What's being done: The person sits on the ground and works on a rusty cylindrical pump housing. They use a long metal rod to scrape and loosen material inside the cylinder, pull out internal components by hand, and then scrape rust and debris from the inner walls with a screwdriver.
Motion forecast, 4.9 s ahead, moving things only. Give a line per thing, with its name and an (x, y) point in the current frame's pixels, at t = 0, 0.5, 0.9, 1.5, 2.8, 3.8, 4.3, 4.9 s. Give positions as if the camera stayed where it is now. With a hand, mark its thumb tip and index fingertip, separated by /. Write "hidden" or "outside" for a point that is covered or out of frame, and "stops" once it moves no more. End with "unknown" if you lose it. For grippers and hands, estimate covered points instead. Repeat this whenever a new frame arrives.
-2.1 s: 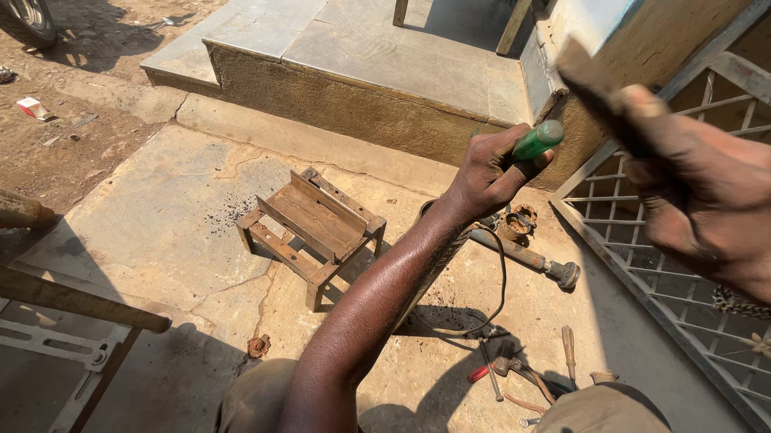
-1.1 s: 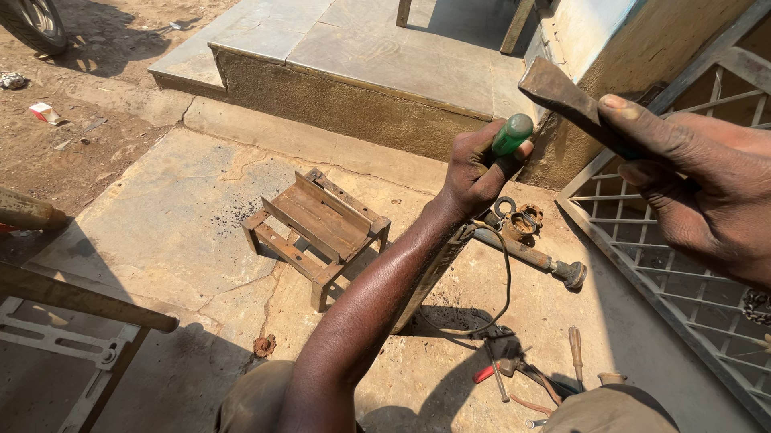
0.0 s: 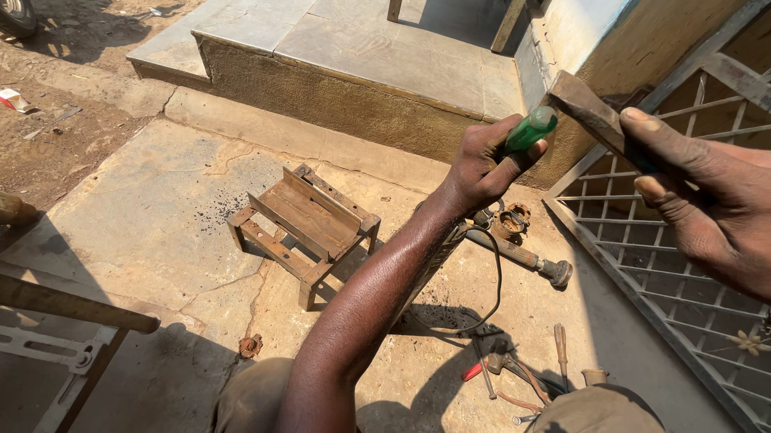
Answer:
green-handled screwdriver: (518, 141) (519, 134) (505, 129) (543, 205) hidden hidden hidden hidden
flat steel chisel with blue paint: (620, 135) (603, 140) (592, 144) (555, 234) (504, 334) (533, 351) stops
long-nose pliers: (528, 387) (528, 387) (528, 387) (528, 387) (528, 387) (528, 387) (525, 323) (520, 191)
rusty cylindrical pump housing with cable: (434, 265) (434, 265) (434, 265) (434, 265) (453, 252) (376, 257) (426, 249) (440, 237)
left hand: (541, 145)/(531, 148) (540, 140)/(540, 131) (515, 140)/(523, 122) (565, 184)/(560, 193) (510, 240)/(504, 213) (404, 259)/(384, 226) (453, 256)/(427, 215) (468, 254)/(427, 190)
right hand: (645, 183)/(631, 121) (638, 152)/(612, 95) (609, 188)/(609, 140) (542, 243)/(528, 232) (509, 344)/(511, 336) (557, 366)/(559, 364) (521, 383)/(527, 374) (542, 182)/(544, 170)

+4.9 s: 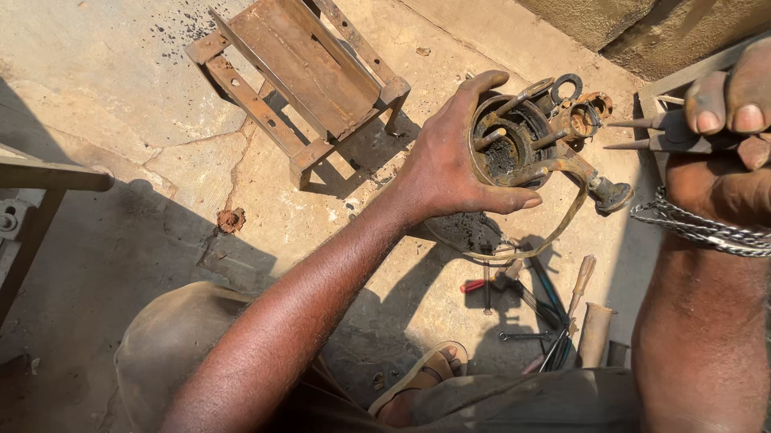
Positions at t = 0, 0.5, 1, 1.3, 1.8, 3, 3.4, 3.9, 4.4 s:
long-nose pliers: (699, 132) (586, 87) (584, 94) (588, 88) (620, 58) (636, 94) (612, 125) outside (672, 175)
rusty cylindrical pump housing with cable: (494, 156) (487, 164) (487, 165) (488, 167) (489, 165) (466, 167) stops
left hand: (533, 203)/(499, 73) (534, 209)/(510, 90) (540, 214)/(509, 105) (533, 210)/(502, 105) (526, 206)/(502, 95) (516, 195)/(493, 94) (516, 195)/(493, 95) (511, 197)/(493, 97) (512, 200)/(516, 72)
right hand: (744, 116)/(755, 85) (655, 128)/(625, 125) (659, 152)/(610, 148) (652, 83)/(600, 107) (666, 21)/(615, 73) (622, 81)/(602, 80) (577, 118)/(564, 114) outside (616, 175)/(632, 167)

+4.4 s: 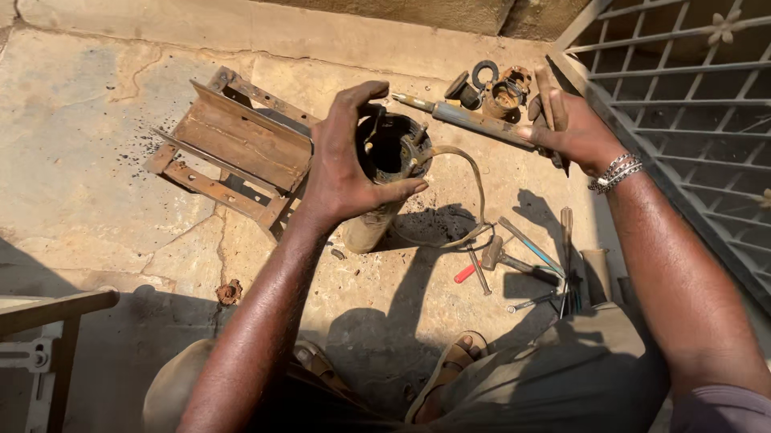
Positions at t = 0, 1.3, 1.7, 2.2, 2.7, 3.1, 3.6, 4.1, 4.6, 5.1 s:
long-nose pliers: (552, 118) (614, 184) (503, 223) (527, 16) (442, 73) (448, 79) (453, 65) (450, 80) (430, 52) (447, 80)
long screwdriver with amber handle: (567, 247) (594, 161) (477, 291) (328, 320) (353, 270) (353, 256) (365, 259) (363, 272) (366, 258) (370, 279)
rusty cylindrical pump housing with cable: (383, 174) (379, 189) (379, 189) (379, 189) (376, 193) (381, 187) stops
left hand: (422, 186)/(378, 91) (441, 295)/(439, 256) (390, 335)/(367, 307) outside/(277, 360) (334, 381)/(317, 312) (326, 390)/(308, 307) (324, 398)/(319, 287) (336, 397)/(320, 286) (340, 393)/(320, 295) (357, 383)/(335, 299)
right hand: (518, 134)/(532, 122) (589, 197)/(598, 172) (484, 238)/(489, 207) outside/(518, 1) (440, 72)/(430, 64) (429, 80)/(428, 69) (456, 41)/(438, 58) (450, 67)/(434, 63) (420, 24)/(417, 46) (451, 71)/(431, 73)

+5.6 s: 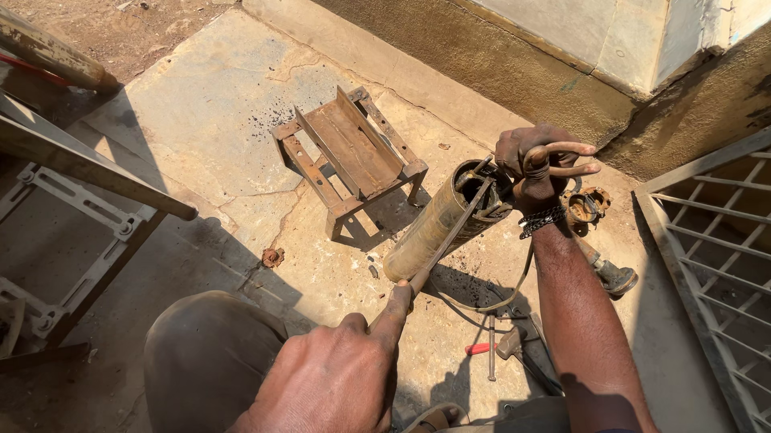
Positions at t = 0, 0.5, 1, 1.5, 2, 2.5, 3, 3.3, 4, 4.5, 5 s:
long-nose pliers: (540, 161) (563, 131) (575, 146) (576, 156) (568, 189) (575, 181) (529, 328) (529, 327) stops
long screwdriver with amber handle: (437, 255) (435, 255) (425, 255) (407, 260) (425, 249) (434, 228) (498, 300) (580, 236) (629, 98) (606, 91) (586, 106)
left hand: (363, 394)/(387, 286) (378, 364)/(385, 292) (361, 358)/(377, 288) (341, 337)/(361, 288) (369, 326)/(374, 280) (396, 335)/(391, 285) (454, 380)/(459, 327) (507, 329)/(503, 281) (474, 241)/(451, 167) stops
right hand: (537, 147)/(533, 147) (595, 107)/(559, 127) (629, 125)/(577, 138) (632, 134)/(582, 143) (606, 171)/(566, 179) (543, 164)/(556, 161) (510, 329)/(538, 291) (626, 256)/(571, 225) (693, 76)/(608, 101) (682, 71)/(607, 96) (618, 77)/(579, 112)

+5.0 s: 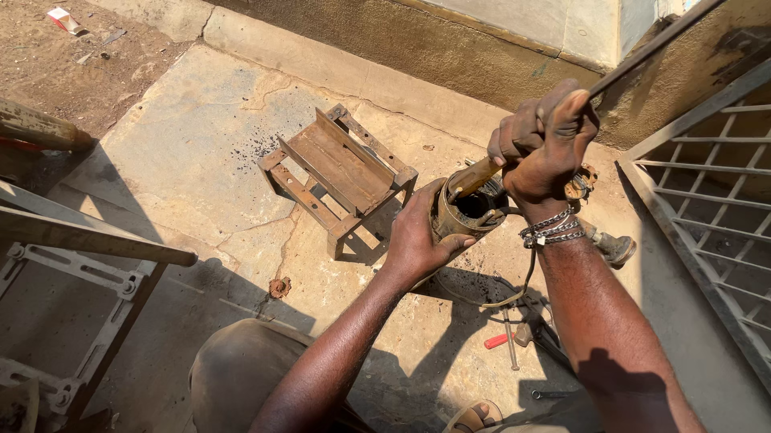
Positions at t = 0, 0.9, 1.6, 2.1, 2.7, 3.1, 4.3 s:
long-nose pliers: (543, 306) (543, 306) (543, 306) (543, 306) (543, 306) (549, 300) (537, 135)
long screwdriver with amber handle: (572, 106) (703, 60) (672, 140) (595, 233) (481, 178) (457, 112) (412, 162)
rusty cylindrical pump housing with cable: (460, 223) (458, 222) (458, 223) (456, 207) (448, 219) stops
left hand: (475, 244)/(441, 179) (468, 243)/(440, 179) (492, 238)/(466, 146) (500, 218)/(447, 153) (480, 243)/(447, 240) (469, 188)/(434, 159) (375, 242)/(366, 265)
right hand: (600, 77)/(565, 111) outside/(685, 83) (715, 111)/(658, 155) (585, 240)/(570, 222) (577, 210)/(570, 206) (516, 303)/(550, 276) (567, 97)/(549, 110)

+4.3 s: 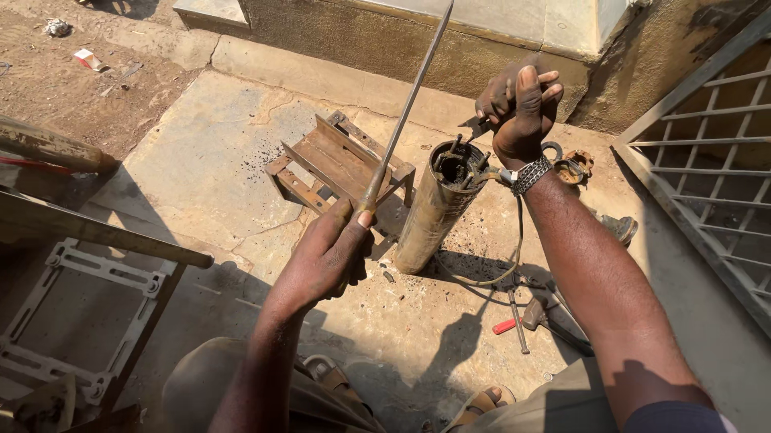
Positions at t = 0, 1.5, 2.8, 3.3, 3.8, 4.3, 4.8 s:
long-nose pliers: (506, 106) (532, 88) hidden (553, 285) stops
long screwdriver with amber handle: (395, 138) (416, 225) (578, 198) (548, 257) (542, 228) (532, 227) (511, 236)
left hand: (367, 211)/(362, 236) (362, 312)/(373, 255) (474, 202)/(489, 120) (474, 191)/(470, 115) (487, 171)/(442, 101) (477, 187)/(449, 124) (475, 193)/(445, 126)
right hand: (532, 71)/(519, 87) (603, 41)/(553, 65) (565, 271)/(568, 247) (580, 337)/(577, 276) (574, 275)/(559, 228) (573, 273)/(553, 235) (537, 305)/(531, 253)

